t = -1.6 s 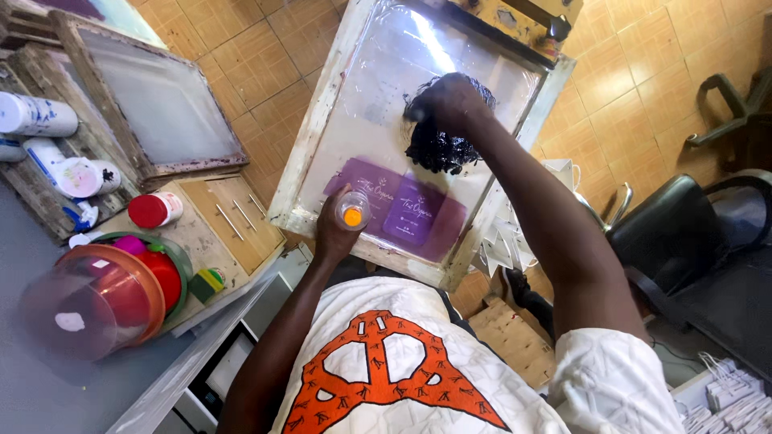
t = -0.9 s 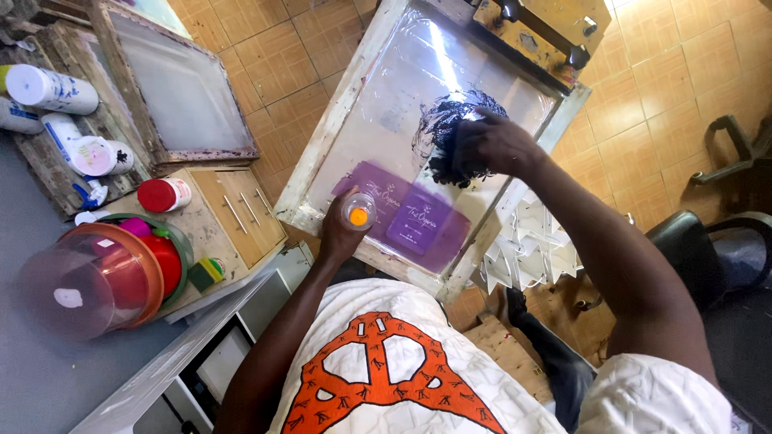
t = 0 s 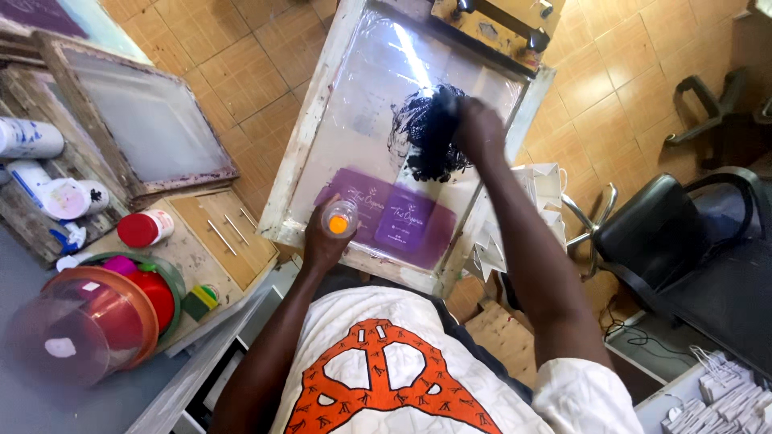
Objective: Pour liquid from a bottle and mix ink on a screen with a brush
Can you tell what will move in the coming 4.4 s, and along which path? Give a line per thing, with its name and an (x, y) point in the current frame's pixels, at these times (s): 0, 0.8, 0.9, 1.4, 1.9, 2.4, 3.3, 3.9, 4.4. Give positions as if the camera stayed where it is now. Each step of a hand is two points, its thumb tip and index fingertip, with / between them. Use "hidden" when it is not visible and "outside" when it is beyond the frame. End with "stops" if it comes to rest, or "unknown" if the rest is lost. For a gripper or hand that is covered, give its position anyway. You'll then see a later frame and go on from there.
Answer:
clear plastic bottle with orange cap: (340, 218) (338, 221) (338, 220) (332, 214) (330, 213) (325, 214) (397, 129) (394, 143) (378, 128)
dark ink scraper: (449, 111) (465, 151) (464, 161) (450, 114) (428, 173) (419, 171) (477, 139) (477, 133) (474, 133)
left hand: (359, 226)/(336, 196) (358, 229)/(338, 196) (358, 228)/(338, 195) (353, 226)/(332, 194) (354, 226)/(332, 195) (354, 225)/(330, 195) (380, 159)/(367, 131) (373, 146)/(372, 139) (363, 121)/(358, 115)
right hand: (462, 123)/(459, 107) (454, 157)/(469, 151) (453, 159)/(468, 160) (443, 118)/(456, 111) (442, 189)/(430, 171) (416, 189)/(415, 175) (475, 159)/(479, 135) (476, 152)/(482, 128) (476, 153)/(481, 127)

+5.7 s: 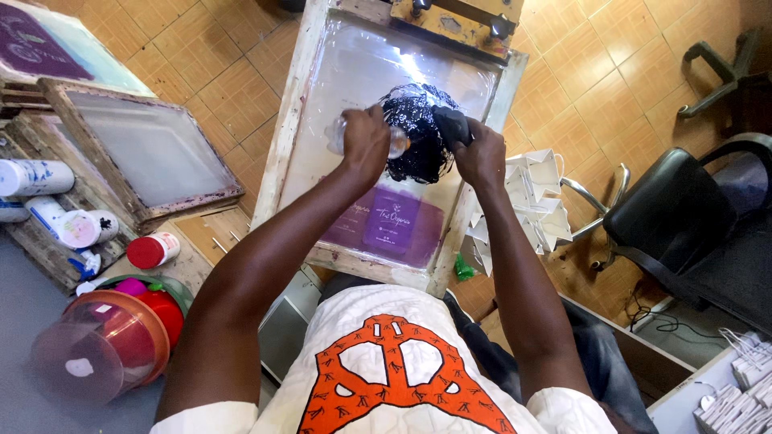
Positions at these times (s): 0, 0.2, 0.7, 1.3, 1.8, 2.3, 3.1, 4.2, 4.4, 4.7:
clear plastic bottle with orange cap: (376, 137) (360, 118) (328, 149) (269, 187) (257, 189) (256, 195) (258, 197) (264, 198) stops
dark ink scraper: (451, 125) (456, 126) (465, 91) (421, 131) (421, 136) (410, 135) (453, 147) (413, 158) (406, 160) (406, 144)
left hand: (372, 135)/(367, 130) (354, 114)/(348, 110) (324, 189)/(308, 149) (291, 216)/(264, 189) (288, 212)/(258, 189) (286, 214)/(256, 193) (288, 217)/(259, 195) (295, 219)/(264, 196) stops
right hand: (457, 143)/(459, 118) (460, 142)/(462, 119) (466, 103)/(477, 92) (441, 139)/(428, 123) (434, 149)/(429, 130) (417, 151)/(411, 137) (448, 157)/(463, 149) (437, 168)/(422, 150) (420, 166)/(410, 154) (418, 154)/(408, 140)

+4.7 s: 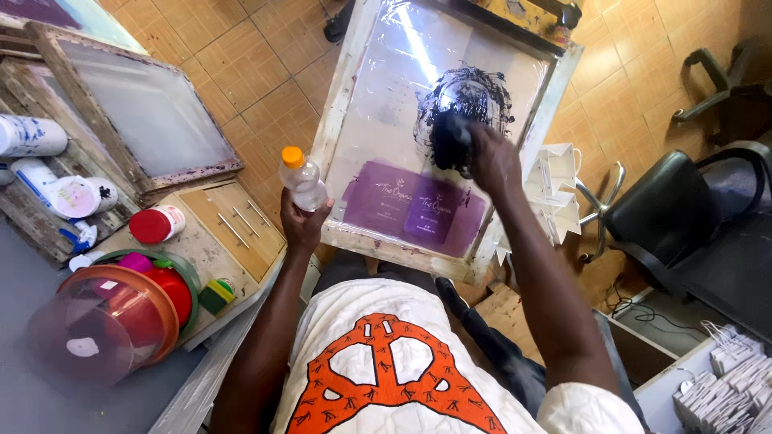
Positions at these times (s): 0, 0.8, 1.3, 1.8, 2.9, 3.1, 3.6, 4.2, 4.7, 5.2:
clear plastic bottle with orange cap: (300, 178) (290, 184) (298, 211) (295, 213) (304, 210) (307, 213) (356, 173) (363, 172) (377, 168) (375, 156)
dark ink scraper: (456, 130) (451, 139) (451, 147) (451, 152) (453, 134) (467, 123) (477, 95) (489, 99) (450, 125) (464, 121)
left hand: (333, 202)/(299, 177) (326, 205)/(288, 184) (329, 227)/(303, 204) (330, 220)/(298, 204) (331, 217)/(305, 202) (334, 218)/(304, 204) (384, 188)/(350, 164) (385, 189)/(359, 161) (401, 182)/(376, 147) (397, 179)/(371, 147)
right hand: (467, 141)/(458, 126) (465, 157)/(457, 136) (459, 159)/(457, 144) (471, 157)/(456, 147) (473, 145)/(453, 158) (493, 126)/(467, 124) (492, 113)/(489, 101) (476, 101)/(480, 101) (473, 129)/(458, 115) (477, 135)/(467, 117)

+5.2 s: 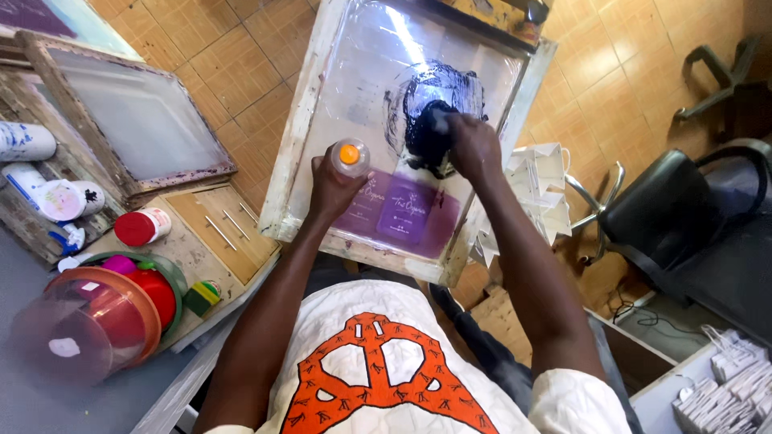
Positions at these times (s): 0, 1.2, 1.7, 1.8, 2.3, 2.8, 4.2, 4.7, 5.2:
clear plastic bottle with orange cap: (350, 158) (291, 173) (304, 177) (306, 177) (307, 180) (302, 181) (297, 177) (301, 180) (294, 180)
dark ink scraper: (442, 122) (477, 129) (443, 160) (431, 158) (473, 110) (468, 180) (488, 119) (455, 153) (433, 131)
left hand: (372, 181)/(346, 149) (321, 190)/(283, 150) (328, 192)/(296, 148) (328, 191)/(296, 149) (331, 192)/(310, 162) (328, 196)/(296, 151) (327, 189)/(283, 147) (328, 192)/(298, 153) (327, 192)/(280, 150)
right hand: (455, 136)/(444, 118) (475, 145)/(489, 135) (437, 153)/(449, 157) (421, 146)/(444, 160) (474, 121)/(487, 108) (469, 194)/(487, 185) (486, 133)/(497, 124) (459, 150)/(464, 159) (436, 159)/(430, 129)

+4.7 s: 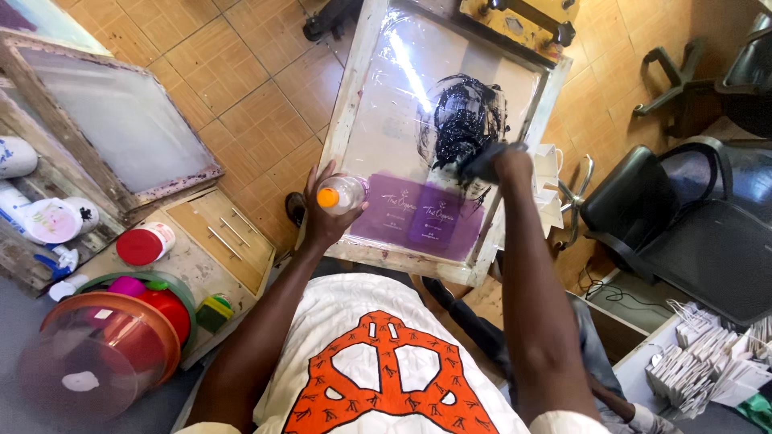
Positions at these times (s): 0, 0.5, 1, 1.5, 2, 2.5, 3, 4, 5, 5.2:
clear plastic bottle with orange cap: (339, 194) (335, 195) (344, 211) (342, 216) (341, 216) (340, 214) (338, 213) (333, 212) stops
dark ink scraper: (482, 163) (467, 144) (515, 82) (449, 136) (470, 119) (480, 126) (487, 142) (481, 116) (468, 116) (439, 123)
left hand: (367, 205)/(335, 167) (367, 206)/(320, 166) (370, 219)/(341, 185) (368, 217)/(336, 197) (366, 216)/(331, 195) (370, 218)/(329, 195) (368, 218)/(330, 196) (362, 221)/(322, 195) stops
right hand: (488, 161)/(491, 168) (471, 170)/(464, 141) (515, 79)/(518, 74) (471, 130)/(442, 132) (480, 138)/(483, 120) (494, 144)/(486, 127) (496, 155)/(496, 142) (490, 134)/(483, 108) (484, 129)/(475, 112) (448, 144)/(438, 121)

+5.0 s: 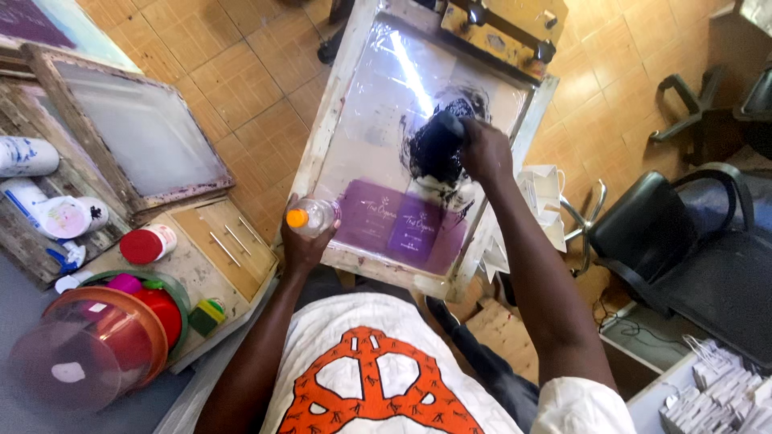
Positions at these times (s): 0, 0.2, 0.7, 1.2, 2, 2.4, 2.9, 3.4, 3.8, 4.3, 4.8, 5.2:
clear plastic bottle with orange cap: (311, 217) (308, 214) (309, 214) (310, 214) (308, 214) (310, 221) (190, 276) (32, 293) (20, 259) (18, 252) (18, 254) (12, 243)
dark ink scraper: (450, 127) (422, 133) (449, 79) (468, 109) (446, 158) (474, 79) (460, 99) (460, 99) (460, 99) (460, 99) (460, 99) hidden
left hand: (339, 226)/(297, 198) (339, 222)/(297, 194) (336, 220)/(291, 192) (339, 222)/(301, 197) (339, 222)/(308, 203) (336, 222)/(302, 205) (218, 255)/(181, 263) (60, 270)/(31, 285) (43, 243)/(20, 258) (41, 242)/(18, 256) (26, 238)/(14, 262) (35, 236)/outside
right hand: (465, 138)/(456, 122) (430, 153)/(420, 131) (459, 86)/(447, 78) (477, 128)/(472, 110) (452, 187)/(441, 158) (487, 66)/(488, 56) (376, 157)/(369, 147) (279, 245)/(271, 243) (234, 233)/(227, 231) (232, 231)/(228, 231) (168, 231)/(163, 232) (63, 250)/(60, 252)

